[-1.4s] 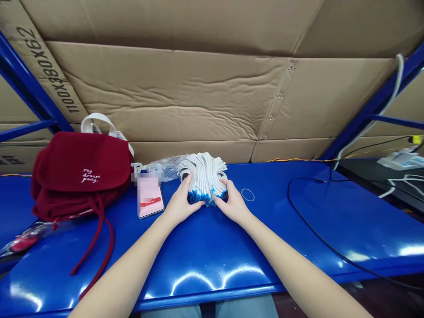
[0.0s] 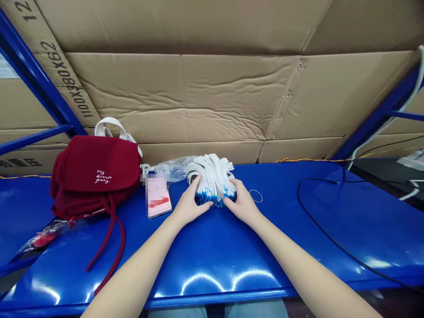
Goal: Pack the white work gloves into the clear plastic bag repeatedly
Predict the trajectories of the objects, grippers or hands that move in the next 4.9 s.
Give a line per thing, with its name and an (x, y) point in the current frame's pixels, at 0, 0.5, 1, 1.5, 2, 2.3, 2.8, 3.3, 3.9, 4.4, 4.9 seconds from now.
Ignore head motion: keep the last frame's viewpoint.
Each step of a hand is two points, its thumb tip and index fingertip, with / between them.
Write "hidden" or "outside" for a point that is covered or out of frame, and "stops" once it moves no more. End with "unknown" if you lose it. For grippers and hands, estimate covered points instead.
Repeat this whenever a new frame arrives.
left hand: (211, 202)/(201, 174) (210, 202)/(203, 175) (210, 201)/(202, 175) (205, 200)/(202, 175) (208, 201)/(207, 177) (210, 201)/(208, 177) (211, 205)/(213, 180) (210, 204)/(211, 178) (212, 201)/(207, 195) (212, 198)/(209, 197) (216, 198)/(211, 199)
right hand: (223, 197)/(226, 179) (218, 198)/(227, 178) (213, 202)/(228, 178) (221, 197)/(227, 178) (212, 200)/(229, 176) (220, 196)/(231, 176) (211, 204)/(231, 174) (218, 199)/(231, 175) (220, 197)/(230, 176) (212, 201)/(230, 174) (211, 202)/(230, 175)

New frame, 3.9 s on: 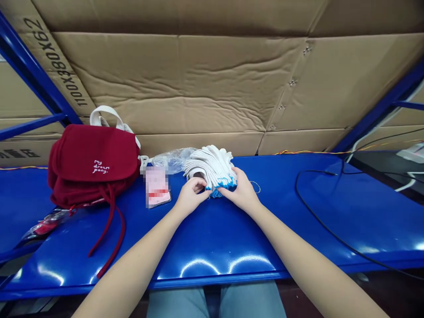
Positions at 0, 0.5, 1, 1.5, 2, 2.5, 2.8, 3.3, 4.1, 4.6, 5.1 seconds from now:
bundle of white work gloves with blue cuffs: (212, 168) (211, 167) (211, 167) (210, 171) (208, 178) (204, 177) (206, 175) (207, 176) (206, 173) (202, 167) (205, 171)
thin rubber band: (255, 186) (255, 186) (255, 186) (255, 186) (255, 186) (255, 186) (255, 186) (249, 180) (238, 168) (206, 183) (202, 189)
left hand: (211, 192)/(206, 186) (211, 189)/(208, 188) (215, 188)/(210, 190) (198, 170)/(197, 163) (196, 167)/(196, 174) (204, 170)/(209, 166) (204, 168)/(194, 158) (209, 181)/(211, 172) (210, 182)/(211, 171) (203, 180)/(212, 174) (193, 197)/(202, 168)
right hand: (219, 188)/(230, 167) (211, 192)/(230, 166) (210, 193)/(229, 166) (215, 193)/(225, 169) (227, 178)/(220, 179) (209, 173)/(203, 166) (212, 173)/(205, 173) (243, 184)/(240, 182) (233, 173)/(232, 161) (206, 203)/(201, 167) (210, 206)/(213, 167)

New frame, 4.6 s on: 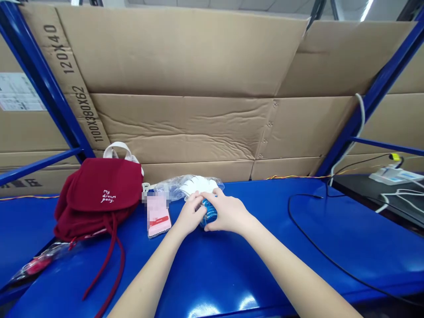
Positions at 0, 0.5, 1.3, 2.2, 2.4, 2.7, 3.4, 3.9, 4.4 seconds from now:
bundle of white work gloves with blue cuffs: (202, 194) (205, 197) (208, 197) (207, 196) (208, 196) (207, 196) (202, 194) (209, 190) (214, 196)
left hand: (203, 207)/(211, 200) (194, 224)/(202, 195) (201, 215)/(204, 190) (211, 222)/(195, 185) unknown
right hand: (207, 231)/(201, 194) (210, 233)/(212, 193) (217, 226)/(221, 200) (225, 205)/(221, 198) (223, 207)/(223, 202) (218, 210)/(219, 209) (210, 210)/(208, 209) (211, 207)/(208, 198) (209, 214)/(211, 217)

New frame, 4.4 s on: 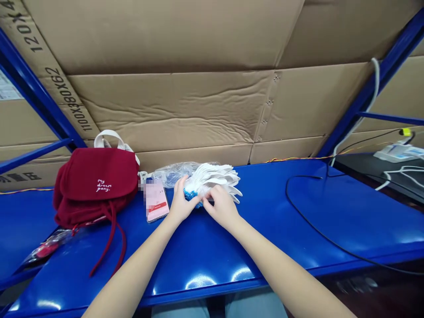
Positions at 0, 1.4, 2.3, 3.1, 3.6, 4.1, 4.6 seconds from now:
bundle of white work gloves with blue cuffs: (210, 181) (212, 181) (211, 183) (213, 185) (208, 191) (222, 197) (234, 193)
clear plastic bag: (174, 173) (174, 173) (174, 173) (174, 173) (174, 173) (174, 173) (190, 170)
left hand: (198, 195)/(189, 176) (205, 203)/(195, 183) (206, 208)/(204, 187) (200, 206)/(217, 195) (201, 209)/(198, 176) (208, 215)/(202, 179) (192, 184)/(194, 179)
right hand: (206, 198)/(207, 201) (216, 191)/(213, 192) (221, 190)/(220, 191) (219, 197)/(215, 181) (217, 210)/(206, 177) (234, 195)/(224, 178) (242, 198)/(235, 183)

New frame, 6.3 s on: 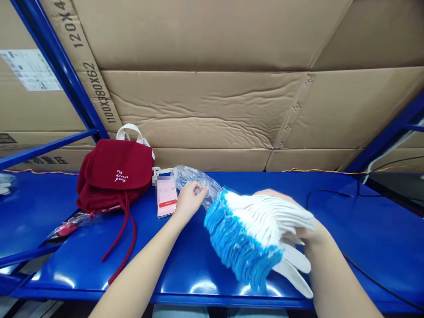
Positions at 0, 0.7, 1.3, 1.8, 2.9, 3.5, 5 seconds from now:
bundle of white work gloves with blue cuffs: (260, 231) (223, 206) (223, 190) (228, 200) (228, 201) (232, 192) (223, 190)
clear plastic bag: (197, 183) (193, 178) (206, 184) (207, 182) (227, 177) (229, 180) (228, 209)
left hand: (206, 189)/(202, 193) (198, 179)/(200, 177) (235, 210)/(242, 201) (238, 224)/(224, 197) (221, 209)/(208, 183) (238, 228)/(242, 199) (237, 223)/(235, 189)
right hand: (265, 228)/(252, 199) (236, 211)/(228, 193) (235, 201)/(240, 175) (239, 189)/(233, 181) (239, 212)/(244, 201) unknown

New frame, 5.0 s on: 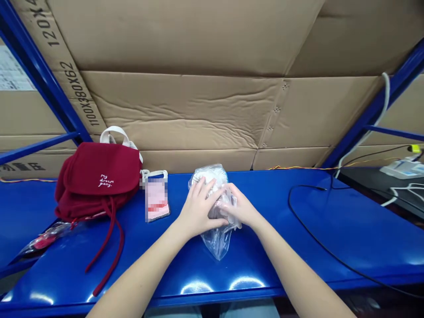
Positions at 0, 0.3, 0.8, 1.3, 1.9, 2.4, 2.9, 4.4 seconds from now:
bundle of white work gloves with blue cuffs: (211, 190) (212, 190) (213, 193) (211, 193) (211, 188) (207, 183) stops
clear plastic bag: (214, 208) (218, 203) (218, 207) (218, 210) (213, 200) (210, 194) stops
left hand: (225, 221)/(222, 188) (225, 211)/(226, 194) (215, 228)/(221, 215) (215, 213)/(211, 188) (202, 221)/(201, 224) (214, 215)/(211, 224) (211, 205)/(211, 215) (213, 213)/(212, 209)
right hand: (219, 202)/(222, 192) (237, 210)/(235, 208) (227, 191)/(229, 186) (222, 193)/(223, 186) (222, 211)/(226, 216) (217, 216)/(215, 217) (217, 197)/(214, 219) (211, 217)/(216, 208)

